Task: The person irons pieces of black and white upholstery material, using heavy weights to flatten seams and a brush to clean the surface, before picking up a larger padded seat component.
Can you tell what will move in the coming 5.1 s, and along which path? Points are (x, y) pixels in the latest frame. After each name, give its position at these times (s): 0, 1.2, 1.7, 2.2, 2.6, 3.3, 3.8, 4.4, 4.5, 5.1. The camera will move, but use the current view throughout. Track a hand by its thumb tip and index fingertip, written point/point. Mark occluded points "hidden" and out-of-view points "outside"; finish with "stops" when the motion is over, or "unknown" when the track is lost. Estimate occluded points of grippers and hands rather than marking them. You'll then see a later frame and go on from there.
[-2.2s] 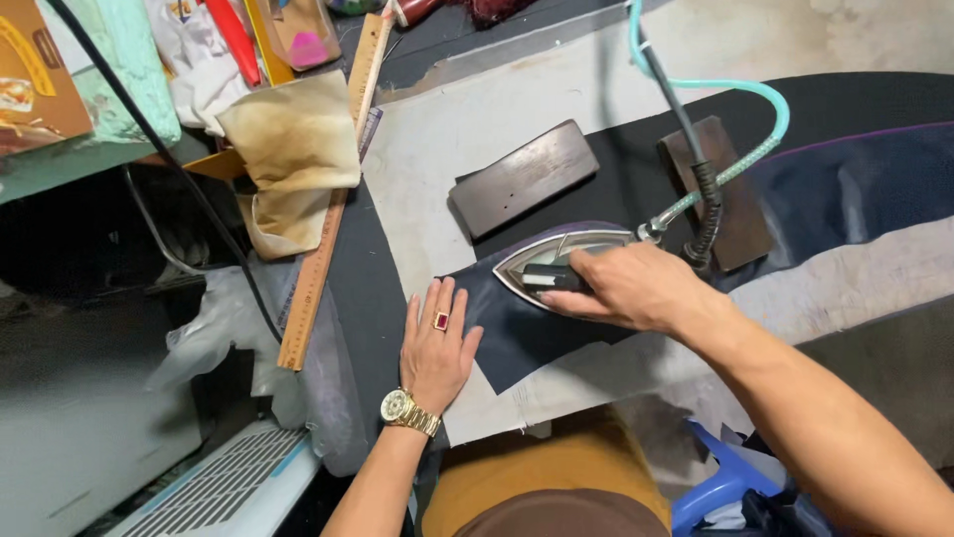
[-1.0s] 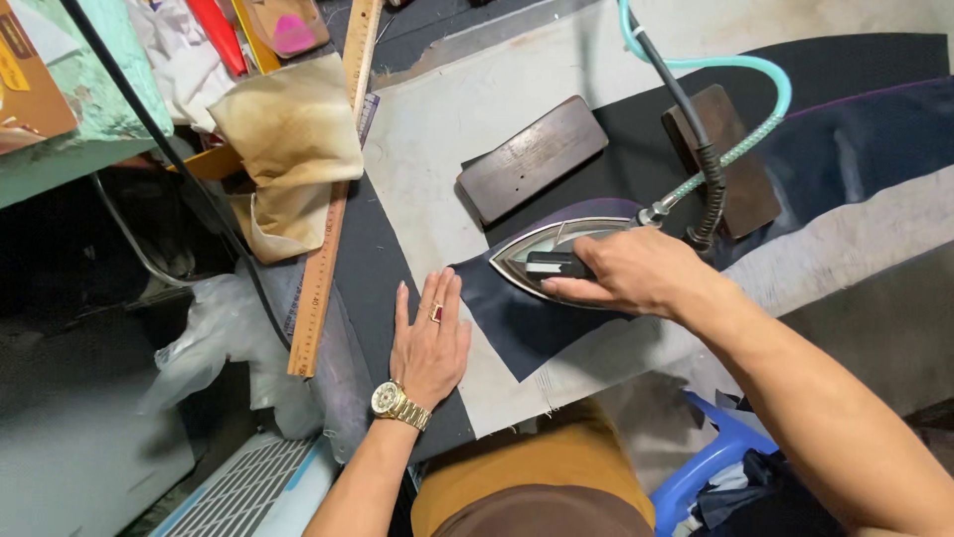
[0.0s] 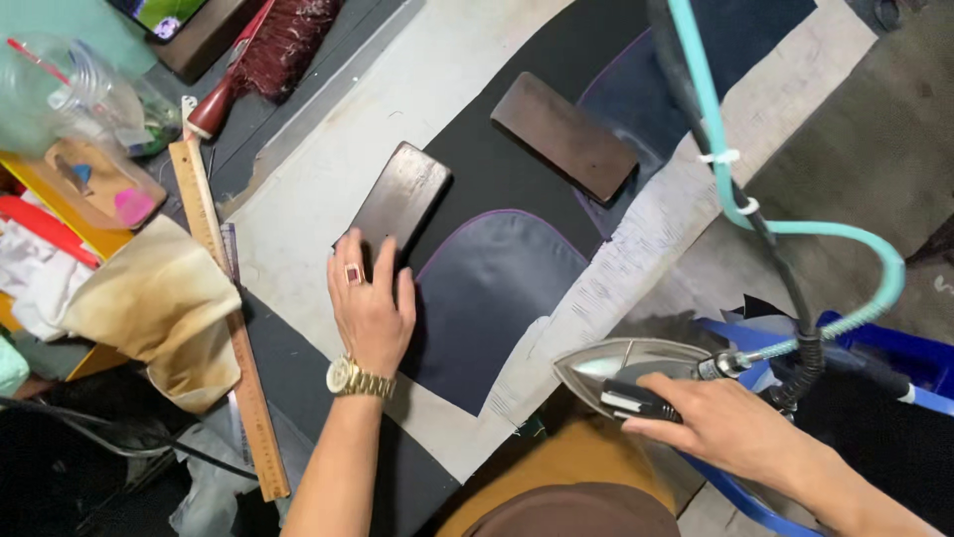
steam iron with black handle: (648, 385) (715, 369) (700, 346) (718, 331) (779, 201) (616, 77) (766, 136) (662, 24) (642, 42) (879, 33)
rectangular brown metal weight: (565, 136) (565, 136) (565, 136) (565, 136) (577, 152) (518, 221) (591, 139) (536, 135) (531, 133) (759, 84)
left hand: (405, 272)/(392, 242) (540, 347)/(550, 321) (534, 313)/(541, 278) (571, 355)/(576, 353) (557, 175)/(598, 116) (556, 235)/(513, 230) (621, 161)/(588, 135) (565, 159)/(532, 146) (561, 160)/(530, 144) (764, 106)/(748, 77)
right hand: (630, 431)/(642, 387) (716, 415)/(736, 372) (712, 388)/(710, 350) (725, 353)/(731, 324) (801, 212)/(788, 196) (641, 137)/(634, 95) (790, 192)/(791, 149) (679, 77)/(690, 21) (665, 98)/(668, 47) (902, 62)/(898, 23)

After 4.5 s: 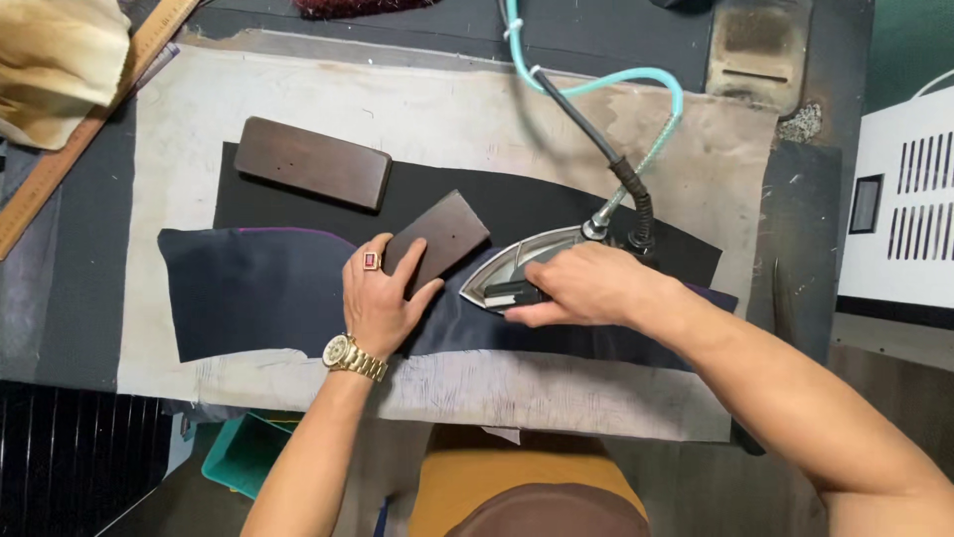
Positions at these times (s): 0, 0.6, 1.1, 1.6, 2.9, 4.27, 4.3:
steam iron with black handle: (549, 273) (686, 449) (665, 295) (714, 443) (485, 309) (596, 329) (605, 337)
rectangular brown metal weight: (435, 242) (590, 388) (513, 255) (664, 295) (387, 288) (471, 275) (479, 276)
left hand: (438, 280)/(421, 247) (583, 404)/(591, 375) (510, 295)/(501, 262) (638, 328)/(652, 291) (425, 385)/(423, 369) (473, 309)/(460, 281) (481, 310)/(468, 281)
right hand: (516, 324)/(564, 296) (668, 484)/(706, 458) (629, 348)/(669, 326) (682, 492)/(732, 471) (465, 362)/(488, 323) (580, 392)/(613, 351) (586, 406)/(615, 366)

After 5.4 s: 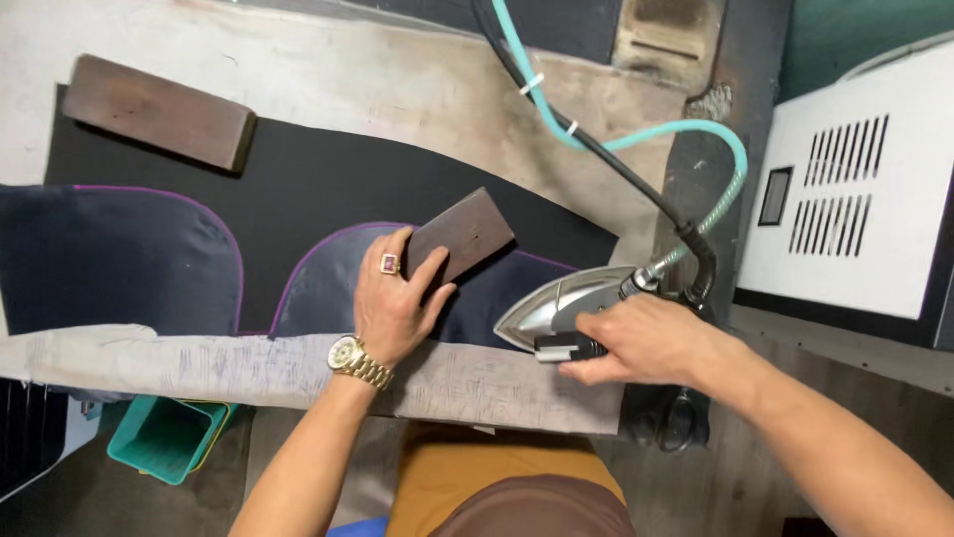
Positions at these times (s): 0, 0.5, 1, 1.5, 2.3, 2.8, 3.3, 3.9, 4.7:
steam iron with black handle: (584, 316) (639, 423) (671, 298) (691, 107) (667, 36) stops
rectangular brown metal weight: (455, 242) (591, 347) (461, 325) (507, 289) (398, 9) stops
black and navy fabric panel with purple piping: (283, 231) (283, 231) (283, 231) (283, 231) (283, 231) (283, 231) (285, 243) (285, 260) (295, 246)
left hand: (451, 281)/(443, 250) (547, 361)/(589, 343) (456, 364)/(444, 335) (496, 321)/(496, 283) (332, 95)/(287, 62) (137, 509)/(102, 506) (51, 372)/outside (70, 346)/(45, 318) (61, 351)/(43, 318)
right hand: (562, 377)/(607, 355) (628, 494)/(675, 450) (658, 329)/(675, 309) (716, 26)/(710, 69) (558, 169)/(559, 139) (434, 222)/(432, 204) (210, 309)/(191, 294) (155, 339)/(161, 334) (207, 282)/(184, 268)

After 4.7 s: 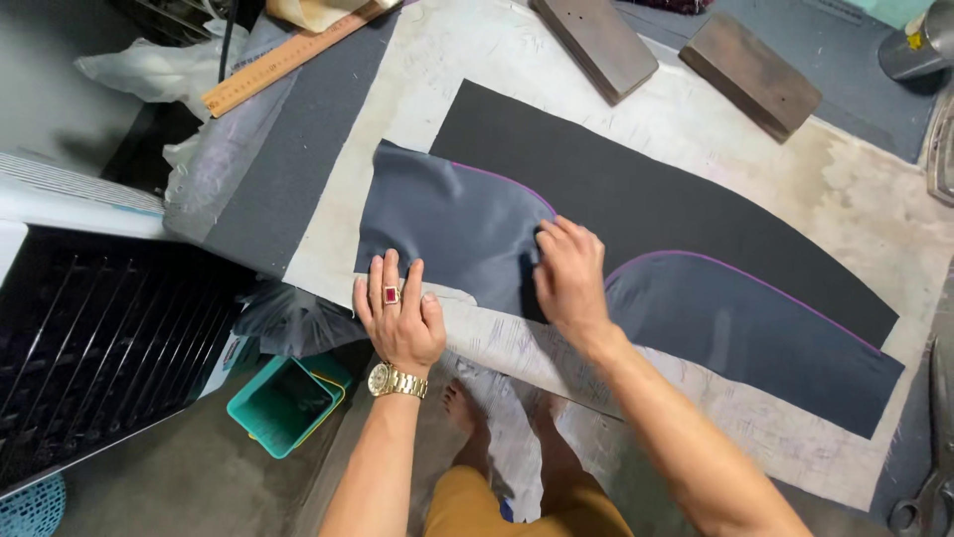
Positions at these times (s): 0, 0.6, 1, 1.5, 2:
left hand: (424, 291)/(419, 259) (430, 296)/(426, 265) (450, 302)/(446, 274) (525, 242)/(501, 219) (568, 312)/(587, 267)
right hand: (535, 263)/(530, 246) (597, 441)/(590, 428) (684, 323)/(683, 314) (792, 278)/(829, 273) (697, 315)/(756, 282)

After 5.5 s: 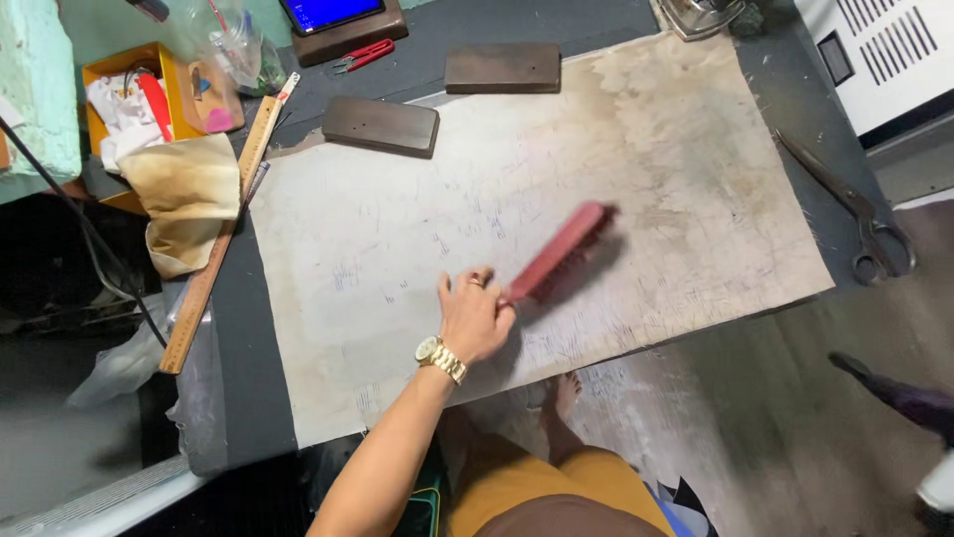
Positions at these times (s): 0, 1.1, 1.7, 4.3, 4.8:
black and navy fabric panel with purple piping: (902, 400) (693, 305) (696, 302) hidden hidden
red hand brush: (555, 257) (439, 199) (439, 199) (511, 205) (272, 158)
left hand: (509, 310)/(499, 306) (511, 285)/(501, 286) (461, 272)/(461, 252) (505, 284)/(497, 253) (260, 226)/(267, 195)
right hand: outside/(922, 396) (695, 279)/(684, 283) (697, 283)/(686, 287) unknown

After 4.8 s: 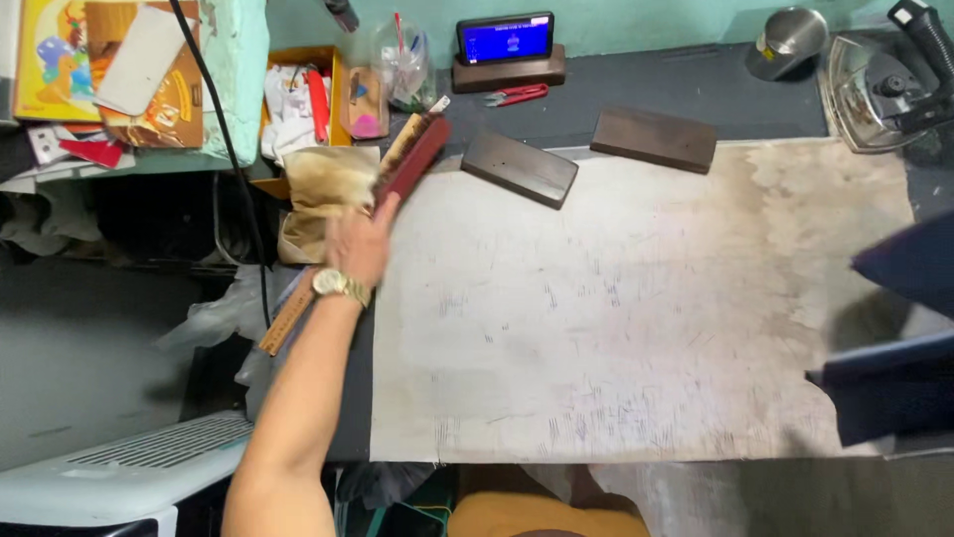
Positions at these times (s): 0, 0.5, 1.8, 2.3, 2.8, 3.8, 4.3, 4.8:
black and navy fabric panel with purple piping: hidden (852, 277) (788, 337) (788, 337) (788, 337) (825, 309) (943, 371) (880, 526)
red hand brush: (408, 164) (403, 185) stops
long padded pressing board: hidden hidden hidden outside (595, 482) (528, 375) (725, 377) (725, 377)
left hand: (386, 229)/(401, 201) (380, 428)/(360, 411) (572, 439)/(582, 430) unknown

